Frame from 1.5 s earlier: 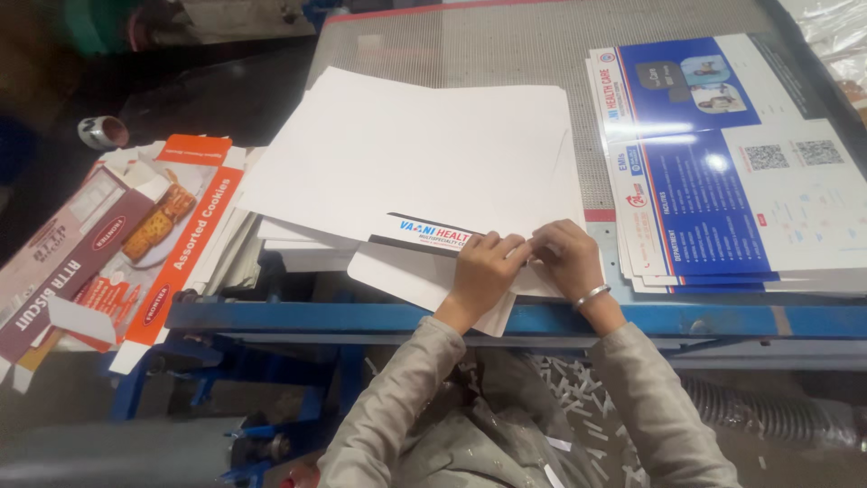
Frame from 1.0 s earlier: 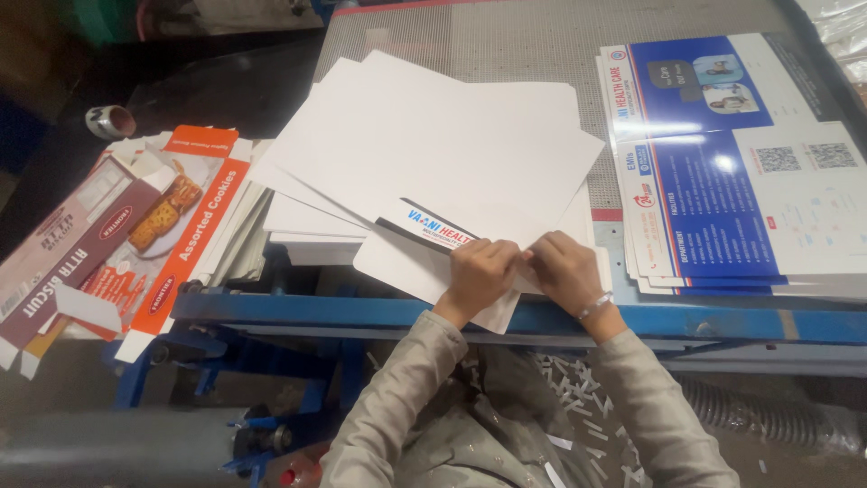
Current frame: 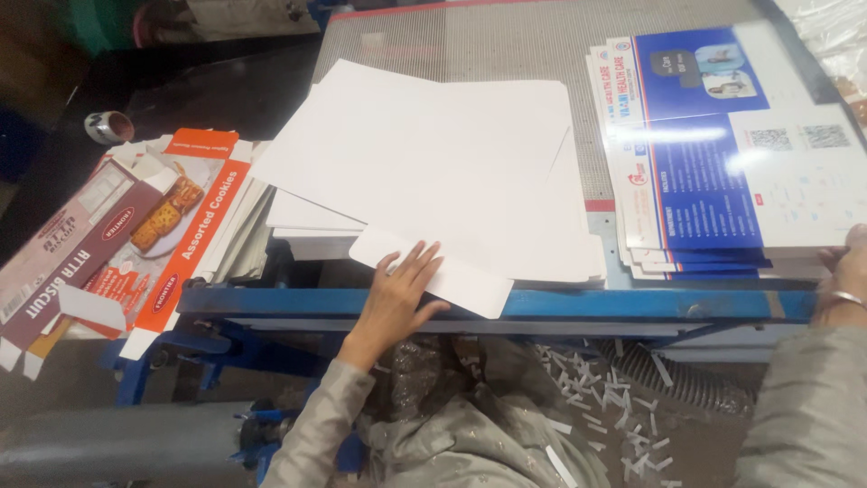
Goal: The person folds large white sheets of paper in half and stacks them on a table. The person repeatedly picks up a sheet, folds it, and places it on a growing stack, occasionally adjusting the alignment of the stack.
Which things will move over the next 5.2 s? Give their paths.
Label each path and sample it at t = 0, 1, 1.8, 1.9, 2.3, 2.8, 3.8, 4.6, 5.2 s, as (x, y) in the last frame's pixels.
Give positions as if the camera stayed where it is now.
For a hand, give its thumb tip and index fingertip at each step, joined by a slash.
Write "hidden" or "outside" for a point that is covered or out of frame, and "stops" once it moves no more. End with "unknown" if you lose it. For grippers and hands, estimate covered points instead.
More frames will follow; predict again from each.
white folder sheet with blue printed side: (745, 142) (722, 142) stops
left hand: (448, 307)/(438, 257) (522, 228)/(515, 222) (520, 231)/(519, 222) (518, 234)/(518, 223) (521, 229)/(521, 217) (514, 233)/(522, 218) (520, 225)/(511, 219) (444, 223)/(433, 215) (453, 205)/(454, 178)
right hand: outside/(846, 210) (534, 221)/(530, 215) (533, 220)/(532, 215) (532, 217)/(530, 213) (530, 220)/(531, 212) (533, 219)/(533, 211) (693, 338)/(693, 315) (554, 227)/(558, 224) (558, 223)/(562, 221)

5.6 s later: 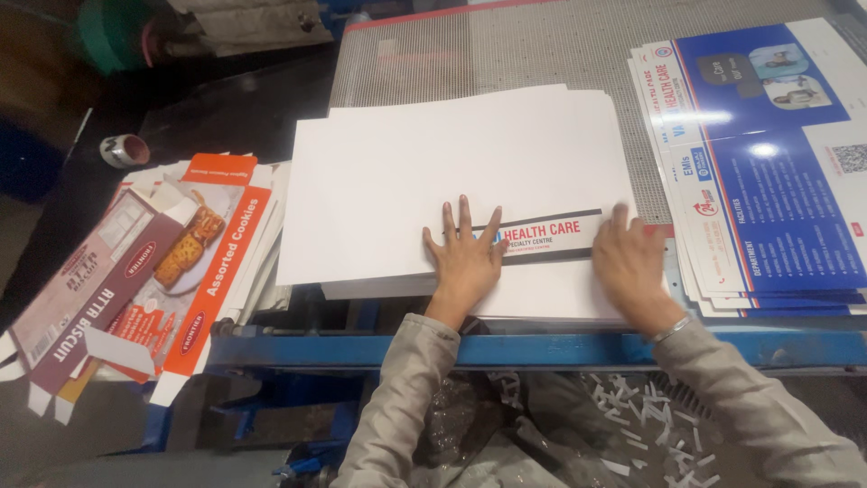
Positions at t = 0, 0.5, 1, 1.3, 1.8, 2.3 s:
white folder sheet with blue printed side: (444, 184) (441, 183) (445, 178) (447, 170) (453, 169) (482, 181)
left hand: (505, 242)/(499, 209) (499, 245)/(500, 208) (501, 241)/(502, 209) (563, 236)/(557, 186) (544, 248)/(534, 204) (575, 313)/(564, 290)
right hand: (602, 240)/(610, 207) (523, 229)/(517, 185) (525, 199)/(544, 144) (521, 217)/(539, 160) (572, 292)/(571, 248) (576, 303)/(578, 292)

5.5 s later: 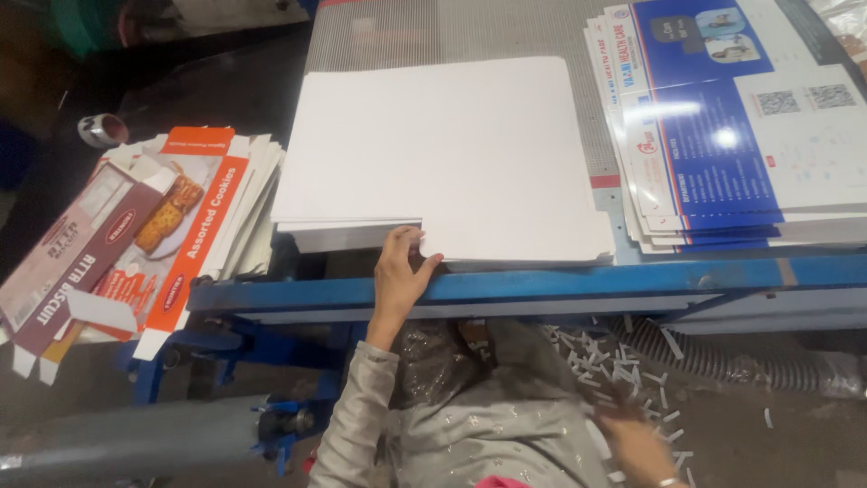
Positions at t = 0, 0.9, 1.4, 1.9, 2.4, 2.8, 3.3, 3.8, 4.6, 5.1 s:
left hand: (437, 254)/(421, 233) (434, 249)/(431, 241) (427, 259)/(428, 230) (424, 236)/(422, 208) (416, 230)/(433, 201) (447, 233)/(453, 225) (455, 236)/(460, 227) (472, 229)/(464, 220) (479, 185)/(470, 159) (430, 162)/(415, 149)
right hand: (604, 434)/(603, 427) (604, 232)/(605, 218) (602, 238)/(606, 219) (613, 217)/(606, 199) (598, 219)/(585, 201) (600, 241)/(580, 223) (540, 235)/(528, 220) (536, 211)/(526, 207) (506, 199)/(496, 178) (434, 212)/(430, 181)

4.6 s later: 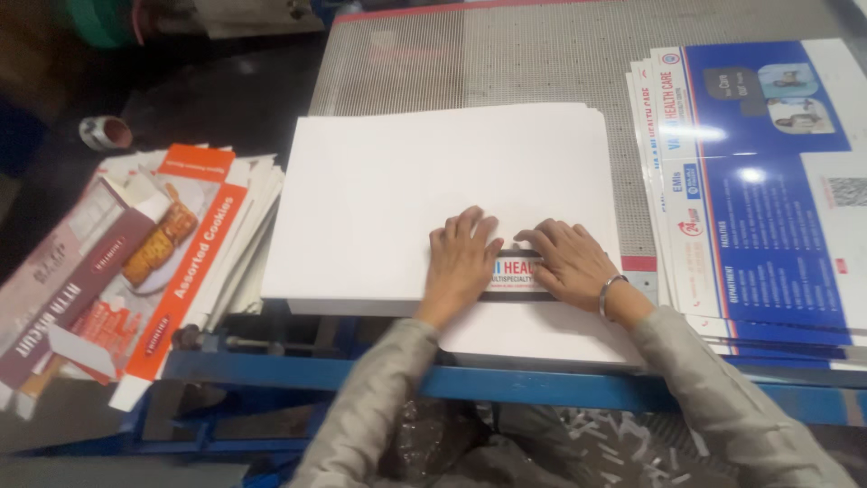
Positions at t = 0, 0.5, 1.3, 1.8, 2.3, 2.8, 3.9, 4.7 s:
bundle of white folder sheets: (444, 201) (445, 204) (454, 207) (445, 204) (441, 207) (436, 210) (546, 151) (542, 163)
left hand: (504, 246)/(495, 214) (449, 221)/(433, 199) (425, 231)/(410, 213) (445, 232)/(428, 216) (436, 228)/(419, 210) (404, 269)/(441, 272) (449, 238)/(430, 227) (471, 325)/(473, 303)
right hand: (534, 265)/(523, 236) (451, 269)/(448, 232) (428, 261)/(418, 221) (523, 278)/(515, 234) (429, 252)/(426, 211) (626, 299)/(637, 251) (489, 310)/(485, 300) (494, 311)/(490, 303)

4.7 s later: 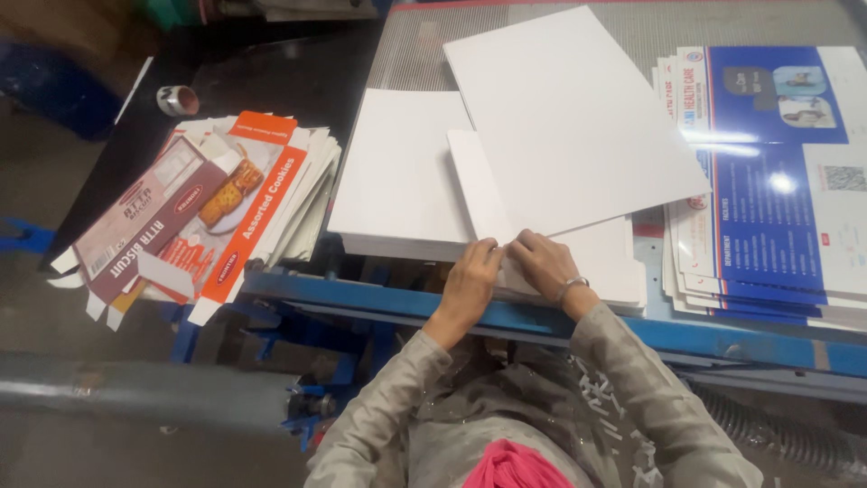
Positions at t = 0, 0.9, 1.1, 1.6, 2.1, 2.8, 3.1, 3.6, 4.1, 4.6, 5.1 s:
bundle of white folder sheets: (566, 130) (565, 128) (562, 122) (559, 128) (558, 126) (564, 128) (542, 160) (499, 122) (494, 134) (479, 160) (479, 158)
left hand: (496, 266)/(499, 246) (495, 251)/(492, 244) (492, 251)/(489, 222) (485, 247)/(482, 215) (496, 263)/(482, 216) (490, 262)/(484, 204) (471, 248)/(490, 214) (521, 214)/(527, 206) (489, 219)/(502, 205) (536, 288)/(527, 229) (567, 281)/(537, 236)
right hand: (515, 261)/(512, 253) (507, 239)/(509, 243) (505, 239)/(509, 226) (502, 244)/(503, 242) (500, 251)/(506, 235) (496, 256)/(497, 245) (570, 295)/(543, 278) (660, 231)/(654, 211) (623, 243)/(615, 222) (597, 274)/(597, 256) (602, 273)/(595, 246)

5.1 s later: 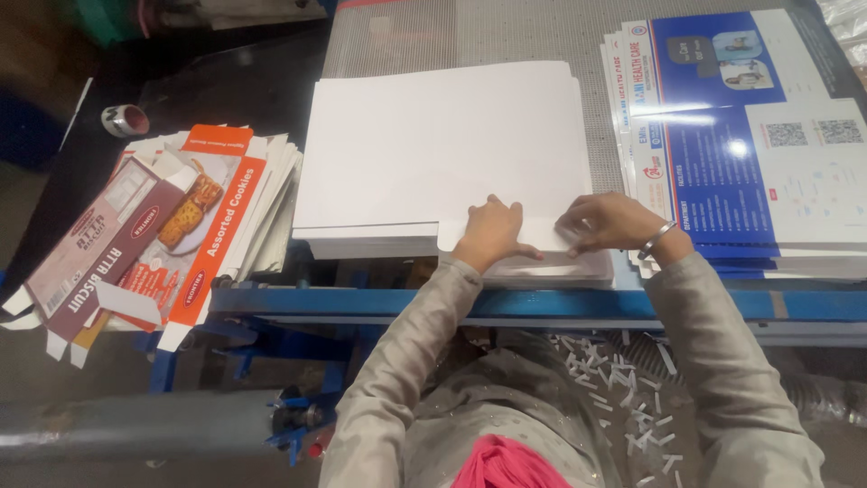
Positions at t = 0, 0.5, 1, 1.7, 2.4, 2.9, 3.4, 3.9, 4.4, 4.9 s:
bundle of white folder sheets: (442, 149) (449, 161) (445, 159) (339, 217) stops
left hand: (539, 263)/(507, 222) (531, 260)/(504, 226) (533, 256)/(503, 224) (557, 234)/(550, 232) (548, 238)/(545, 231) (548, 237)/(545, 230) (547, 238)/(549, 228) (565, 233)/(554, 232) (482, 226)/(468, 212) (502, 199)/(508, 167)
right hand: (571, 252)/(563, 227) (579, 255)/(565, 228) (605, 235)/(588, 212) (563, 230)/(563, 218) (548, 233)/(549, 226) (555, 233)/(552, 224) (552, 231)/(562, 229) (626, 283)/(626, 265) (581, 212)/(584, 206) (585, 197)/(590, 204)

